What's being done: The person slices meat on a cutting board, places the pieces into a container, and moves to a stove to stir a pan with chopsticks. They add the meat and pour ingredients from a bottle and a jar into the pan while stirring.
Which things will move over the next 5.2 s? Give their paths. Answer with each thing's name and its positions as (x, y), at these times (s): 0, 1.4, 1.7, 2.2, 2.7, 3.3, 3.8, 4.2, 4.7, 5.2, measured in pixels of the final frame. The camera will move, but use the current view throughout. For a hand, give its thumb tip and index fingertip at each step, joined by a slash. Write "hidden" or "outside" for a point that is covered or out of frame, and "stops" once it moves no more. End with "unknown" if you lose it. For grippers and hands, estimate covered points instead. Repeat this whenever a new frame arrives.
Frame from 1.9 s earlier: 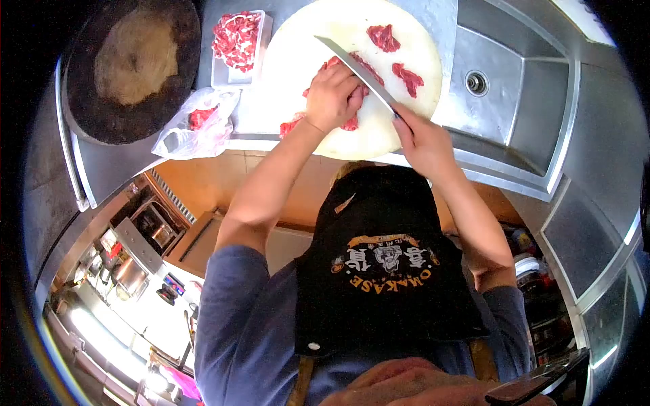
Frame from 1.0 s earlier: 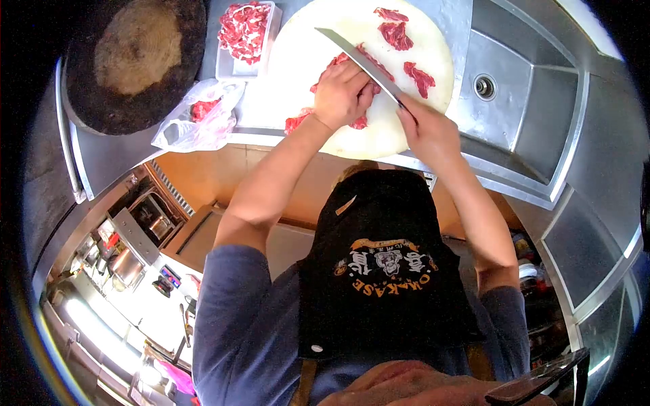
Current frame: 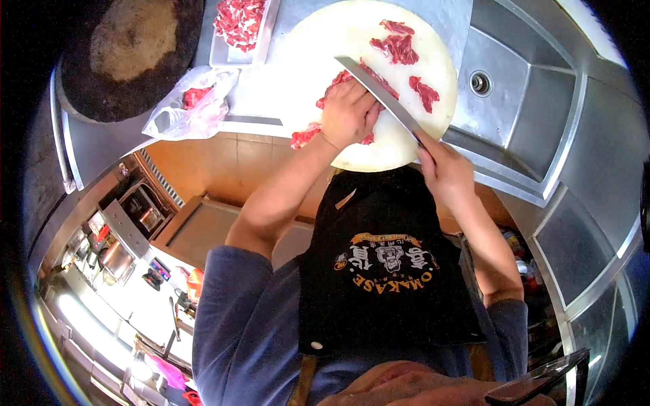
steel cleaver with black handle: (386, 99) (362, 71) (388, 99) (389, 103) (391, 109) (338, 49) (391, 109) (376, 93) (389, 112) (368, 90)
right hand: (419, 151)/(418, 130) (398, 113)/(395, 94) (422, 144)/(420, 124) (422, 152)/(419, 130) (426, 159)/(425, 139) (378, 79)/(376, 66) (426, 165)/(427, 146) (410, 138)/(408, 119) (428, 164)/(428, 145) (405, 136)/(403, 118)

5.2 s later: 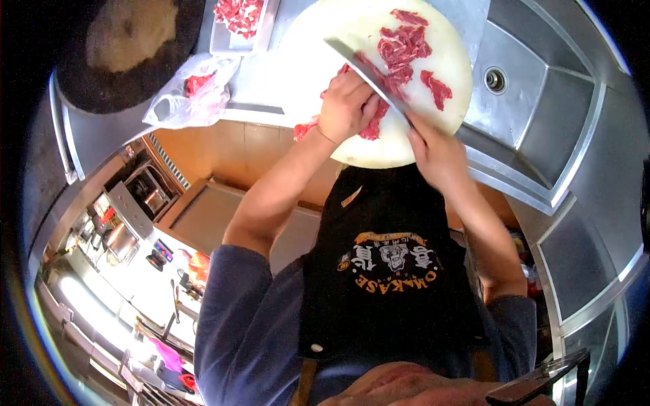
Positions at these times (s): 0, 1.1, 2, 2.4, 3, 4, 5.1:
steel cleaver with black handle: (374, 81) (343, 32) (362, 73) (332, 41) (358, 74) (360, 80) (393, 90)
right hand: (411, 133)/(410, 113) (381, 64)/(382, 51) (408, 127)/(406, 106) (379, 72)/(376, 60) (407, 127)/(404, 108) (407, 129)/(403, 107) (439, 134)/(438, 115)

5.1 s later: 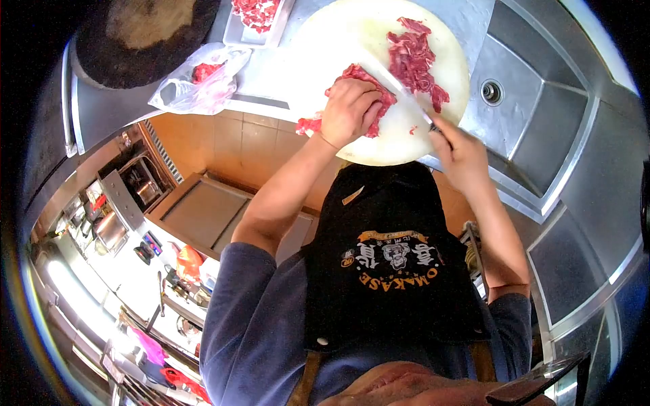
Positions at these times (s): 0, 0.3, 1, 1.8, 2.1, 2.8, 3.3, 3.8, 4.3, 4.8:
steel cleaver with black handle: (396, 89) (393, 103) (366, 36) (351, 68) (376, 88) (350, 68) (388, 105) (376, 94) (401, 34) (460, 73)
pile of broad red meat slices: (412, 59) (412, 59) (412, 59) (412, 59) (412, 59) (412, 59) (412, 59) (412, 59) (412, 59) (442, 70)
left hand: (379, 105)/(380, 96) (376, 103)/(378, 94) (377, 104)/(379, 96) (377, 104)/(380, 97) (374, 107)/(377, 97) (375, 105)/(379, 96) (372, 104)/(373, 97) (371, 103)/(374, 96) (376, 106)/(376, 100) (420, 82)/(423, 73)
right hand: (436, 132)/(436, 115) (432, 156)/(430, 136) (397, 82)/(399, 68) (392, 104)/(389, 90) (418, 132)/(413, 112) (385, 103)/(381, 89) (430, 155)/(425, 133) (415, 137)/(410, 117) (436, 86)/(427, 79) (489, 114)/(478, 117)

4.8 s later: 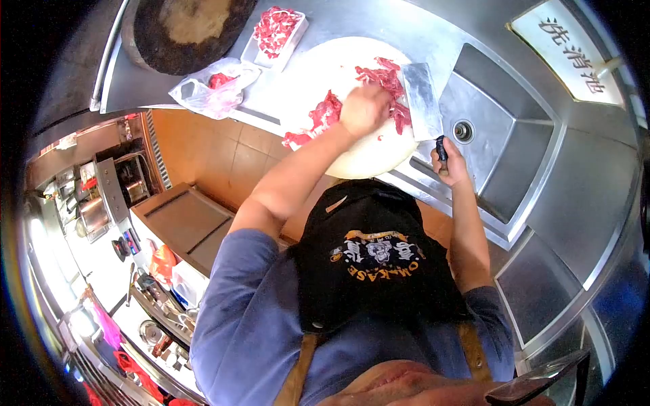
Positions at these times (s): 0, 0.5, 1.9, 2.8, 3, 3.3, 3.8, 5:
steel cleaver with black handle: (422, 104) (406, 136) (405, 115) (395, 119) (367, 119) (345, 120) (327, 104) (336, 120)
pile of broad red meat slices: (387, 86) (388, 104) (253, 48) (253, 71) (253, 71) (253, 71) (253, 71) hidden
left hand: (385, 107)/(387, 100) (404, 122)/(387, 93) (278, 59)/(276, 53) (294, 79)/(285, 67) (335, 129)/(333, 117) (344, 129)/(345, 119) (344, 128)/(345, 119) (354, 141)/(353, 130)
right hand: (446, 138)/(437, 142) (414, 168)/(409, 167) (416, 160)/(416, 154) (415, 168)/(417, 152) (396, 165)/(398, 147) (379, 168)/(379, 148) (359, 134)/(358, 124) (374, 150)/(371, 140)

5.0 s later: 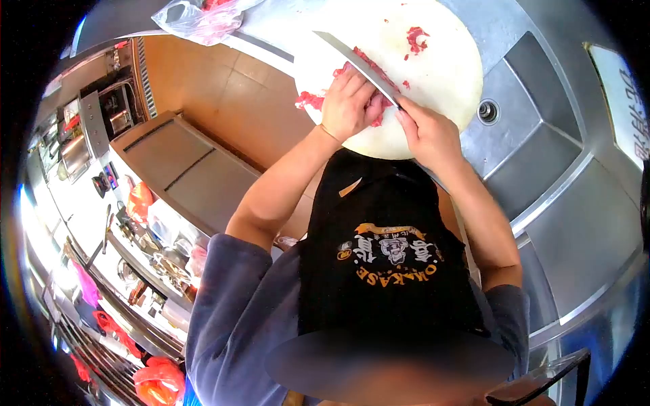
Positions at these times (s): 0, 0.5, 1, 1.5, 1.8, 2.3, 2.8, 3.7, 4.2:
steel cleaver with black handle: (363, 67) (371, 38) (364, 70) (353, 38) (390, 99) (390, 93) (385, 71) (394, 99) (390, 92)
right hand: (405, 117)/(402, 102) (398, 65)/(395, 54) (409, 121)/(406, 103) (385, 67)/(382, 53) (432, 154)/(429, 134) (426, 142)/(423, 123) (429, 117)/(425, 105) (430, 143)/(426, 123) (429, 132)/(426, 113)

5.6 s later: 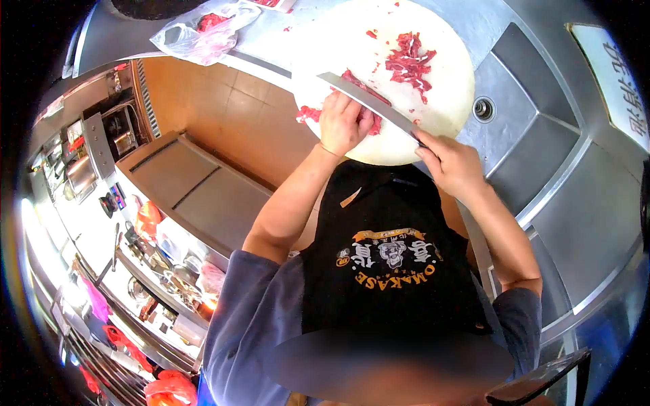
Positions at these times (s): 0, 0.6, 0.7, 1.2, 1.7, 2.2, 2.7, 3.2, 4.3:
steel cleaver with black handle: (374, 104) (376, 99) (333, 68) (378, 105) (370, 97) (327, 62) (384, 112) (383, 107) (389, 112)
right hand: (421, 152)/(419, 134) (414, 136)/(410, 123) (373, 97)/(369, 87) (425, 148)/(421, 130) (411, 134)/(408, 120) (369, 86)/(365, 77) (428, 160)/(424, 141) (421, 151)/(418, 134) (428, 157)/(426, 140)

